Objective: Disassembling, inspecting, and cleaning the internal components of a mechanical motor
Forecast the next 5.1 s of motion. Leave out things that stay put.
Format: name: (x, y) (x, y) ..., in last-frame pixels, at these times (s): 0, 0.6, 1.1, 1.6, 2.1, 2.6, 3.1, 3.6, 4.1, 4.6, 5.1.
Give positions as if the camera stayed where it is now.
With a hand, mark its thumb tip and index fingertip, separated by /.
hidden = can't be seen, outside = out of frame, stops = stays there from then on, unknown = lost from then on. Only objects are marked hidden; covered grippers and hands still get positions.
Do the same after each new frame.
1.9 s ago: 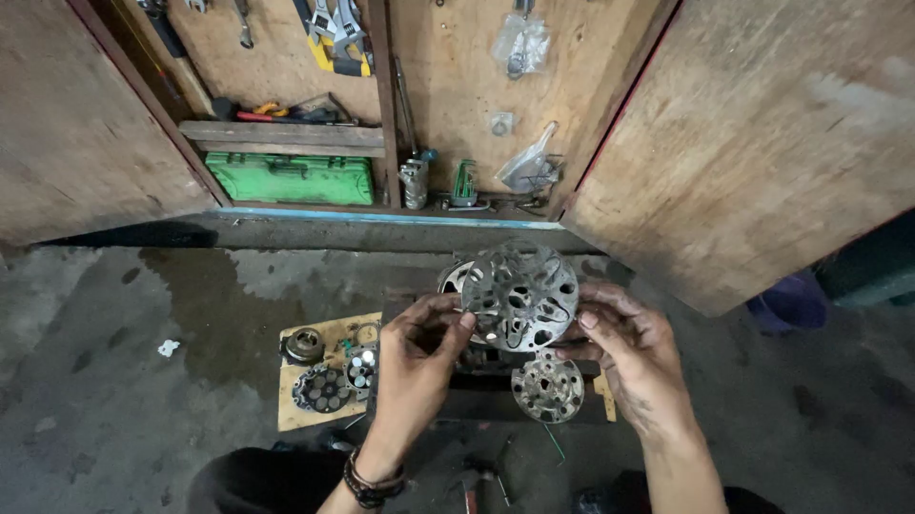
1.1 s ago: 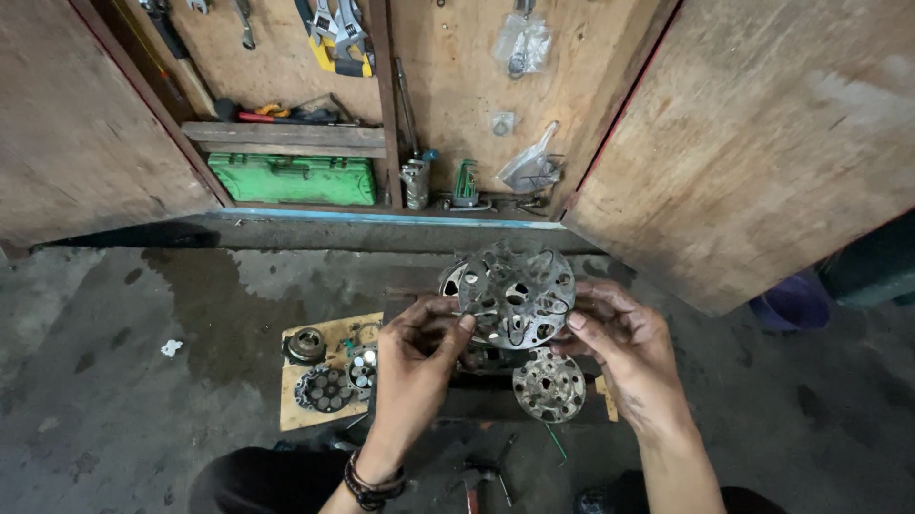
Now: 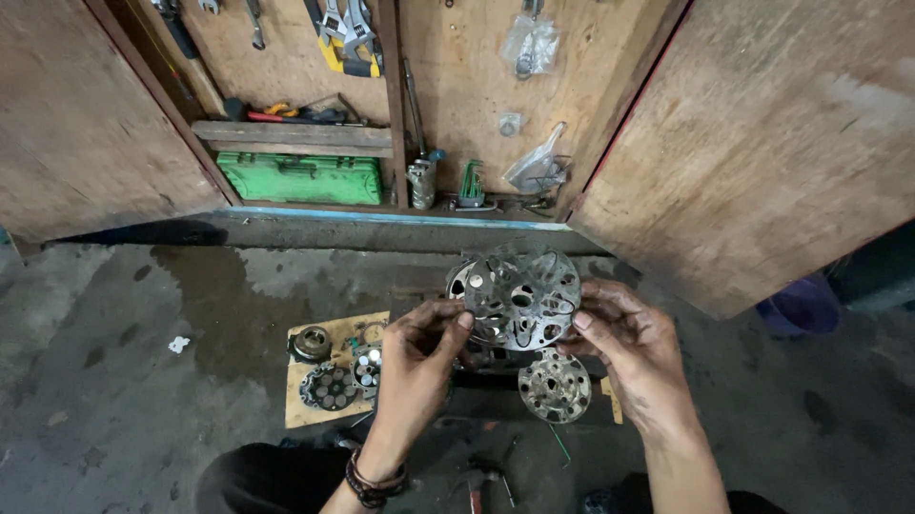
thin steel reed valve disc: (522, 298) (522, 298) (507, 283) (515, 300) (508, 291) (502, 280) (499, 280) (500, 280) (500, 283) (501, 281) (498, 292)
left hand: (468, 323)/(472, 317) (466, 323)/(472, 313) (464, 323)/(465, 320) (466, 297)/(465, 275) (466, 289)/(464, 288) (449, 276)/(456, 284) stops
right hand: (581, 321)/(577, 290) (581, 319)/(577, 289) (558, 327)/(556, 294) (551, 308)/(549, 281) (551, 283)/(552, 266) (545, 269)/(548, 248) (544, 264)/(542, 245) (546, 265)/(541, 250) (559, 262)/(545, 250) (554, 274)/(545, 252) (546, 288)/(542, 268)

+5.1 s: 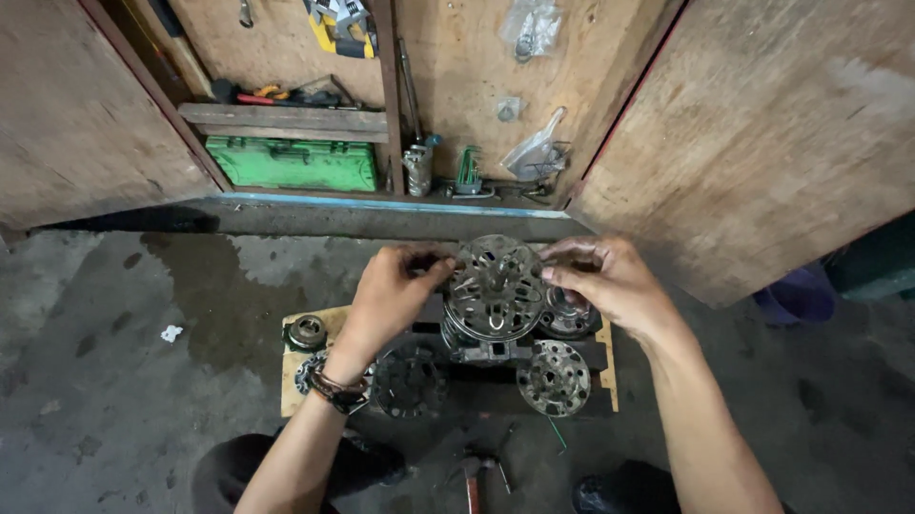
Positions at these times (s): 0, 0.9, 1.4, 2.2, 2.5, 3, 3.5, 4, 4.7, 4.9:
left hand: (449, 268)/(450, 266) (448, 277)/(448, 273) (449, 282)/(448, 274) (449, 286)/(448, 277) (448, 286)/(449, 275) (450, 286)/(451, 274) (448, 288)/(449, 274) (474, 318)/(460, 279) stops
right hand: (545, 277)/(540, 256) (546, 284)/(537, 269) (542, 287)/(535, 270) (540, 287)/(536, 274) (541, 289)/(534, 276) (542, 285)/(535, 268) (540, 285)/(534, 269) (540, 282)/(530, 253) (536, 298)/(530, 270) (537, 302)/(532, 277)

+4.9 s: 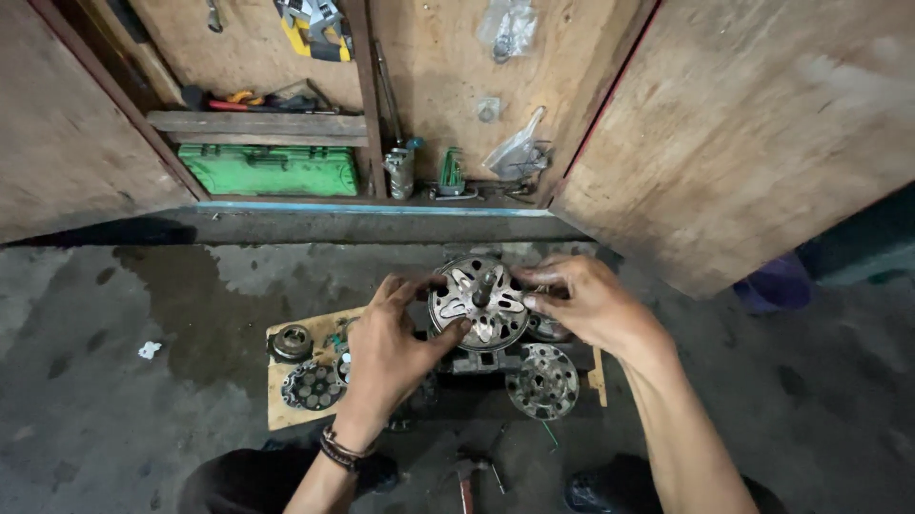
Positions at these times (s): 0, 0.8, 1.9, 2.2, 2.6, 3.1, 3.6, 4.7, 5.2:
thin steel reed valve disc: (479, 301) (479, 305) (486, 309) (476, 312) (476, 314) (474, 311) (472, 324) (471, 296) (483, 293)
left hand: (463, 329)/(444, 285) (505, 318)/(492, 273) (504, 341)/(485, 275) (475, 353)/(461, 281) (467, 369)/(458, 299) (445, 358)/(457, 294) (448, 362)/(434, 297) (443, 307)/(434, 283) (424, 300)/(404, 252)
right hand: (523, 306)/(518, 280) (524, 288)/(520, 277) (530, 289)/(526, 269) (525, 320)/(518, 278) (515, 337)/(508, 290) (517, 346)/(512, 295) (522, 358)/(512, 300) (504, 299)/(502, 259) (579, 330)/(576, 305)

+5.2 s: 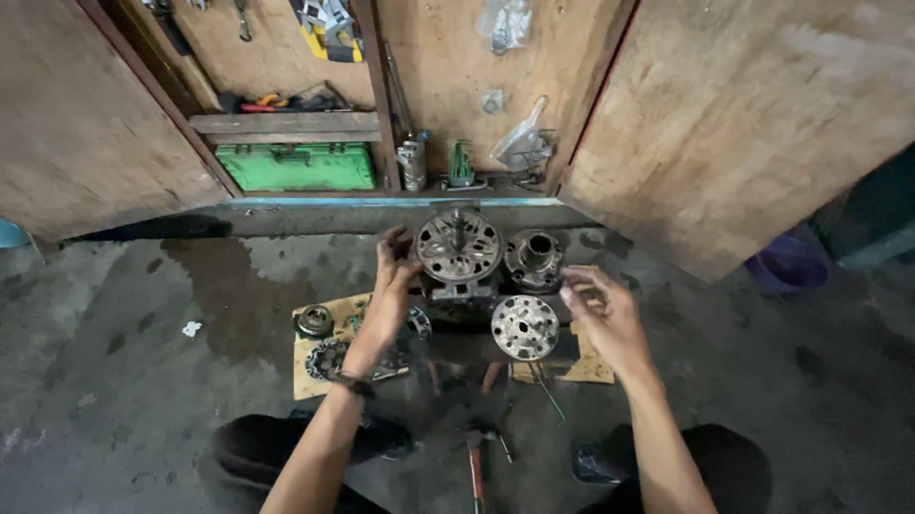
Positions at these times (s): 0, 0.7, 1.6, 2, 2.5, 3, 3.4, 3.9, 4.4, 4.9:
thick perforated metal valve plate: (525, 327) (527, 327) (527, 334) (527, 342) (522, 373) (511, 378) (510, 375) (507, 372) (498, 371) (499, 363)
left hand: (422, 263)/(407, 225) (389, 379)/(369, 343) (436, 398)/(423, 354) (493, 389)/(475, 347) (506, 391)/(504, 381) (505, 402)/(502, 373) (506, 404)/(503, 379) (500, 395)/(495, 375) (506, 401)/(493, 368) (481, 382)/(483, 361)
right hand: (565, 294)/(563, 273) (513, 367)/(561, 310) (507, 373)/(555, 318) (514, 380)/(555, 319) (510, 424)/(549, 337) (506, 425)/(530, 350) (510, 412)/(522, 377) (519, 399)/(530, 362) (516, 401)/(522, 350) (521, 393)/(517, 366)

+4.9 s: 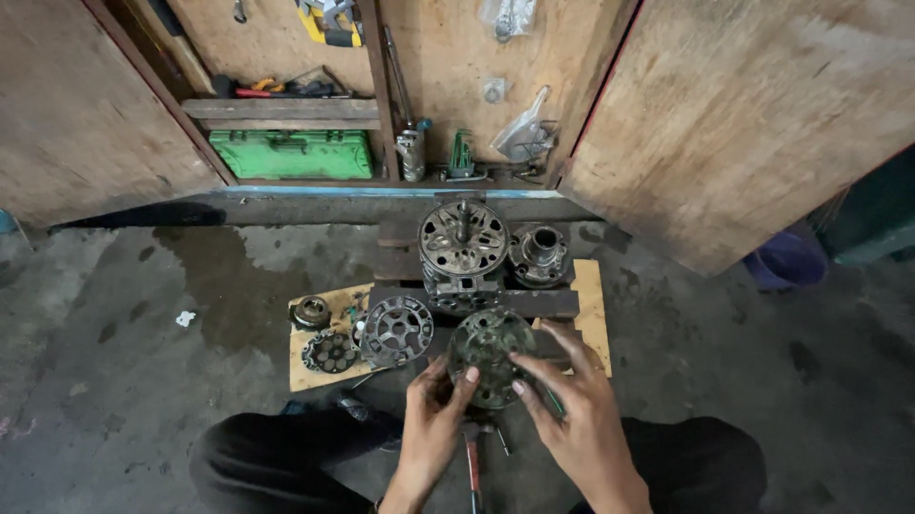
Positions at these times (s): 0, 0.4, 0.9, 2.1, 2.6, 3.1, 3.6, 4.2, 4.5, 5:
thick perforated metal valve plate: (493, 358) (491, 357) (495, 368) (467, 362) (441, 362) (447, 364) (452, 364) (460, 351) (475, 342) (481, 332)
small star-shaped metal washer: hidden hidden hidden (565, 343) (558, 308) (554, 307) (554, 307) hidden hidden hidden
left hand: (475, 376)/(477, 355) (474, 376)/(480, 361) (483, 387)/(485, 367) (450, 377)/(452, 354) (420, 377)/(428, 370) (426, 380)/(433, 368) (431, 379)/(433, 357) (440, 363)/(451, 357) (424, 374)/(432, 347) (424, 349)/(439, 323)
right hand: (515, 388)/(512, 360) (509, 416)/(504, 378) (519, 422)/(522, 393) (556, 353)/(560, 344) (561, 314)/(571, 307) (558, 307)/(565, 301) (562, 307)/(567, 299) (542, 316)/(529, 309) (519, 335)/(512, 313) (527, 327)/(520, 300)

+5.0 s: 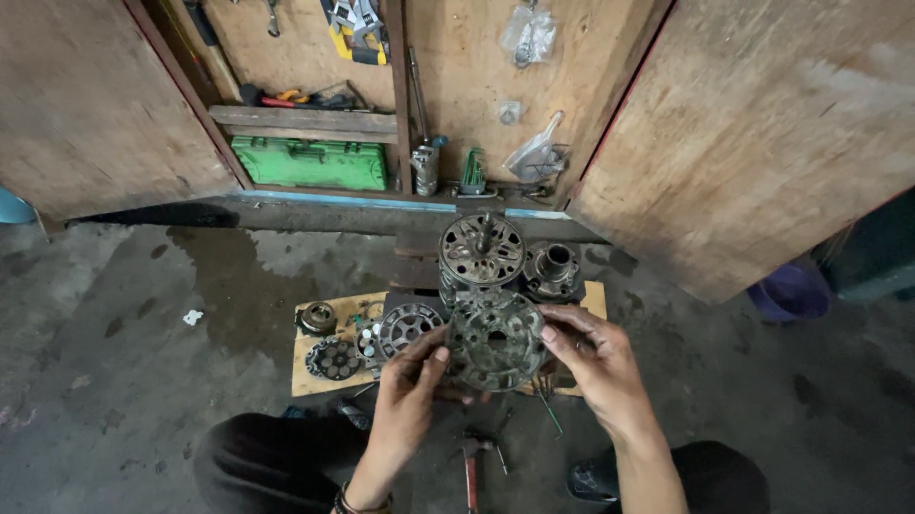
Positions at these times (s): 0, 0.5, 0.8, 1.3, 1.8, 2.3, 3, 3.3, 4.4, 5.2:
thick perforated metal valve plate: (496, 340) (505, 334) (502, 338) (498, 327) (497, 253) (491, 211) (494, 213) (491, 220) (488, 235) (490, 242)
left hand: (441, 354)/(454, 329) (455, 354)/(462, 319) (459, 332)/(464, 315) (451, 327)/(454, 321) (451, 258)/(448, 260) (442, 213)/(449, 217) (441, 211)/(452, 218) (442, 216)/(451, 227) (446, 225)/(432, 250) (453, 232)/(436, 248)
right hand: (542, 337)/(535, 310) (541, 350)/(539, 299) (554, 334)/(547, 305) (544, 353)/(541, 336) (544, 255)/(544, 255) (532, 212)/(533, 213) (537, 211)/(540, 219) (531, 220)/(535, 229) (525, 234)/(532, 241) (525, 238)/(534, 242)

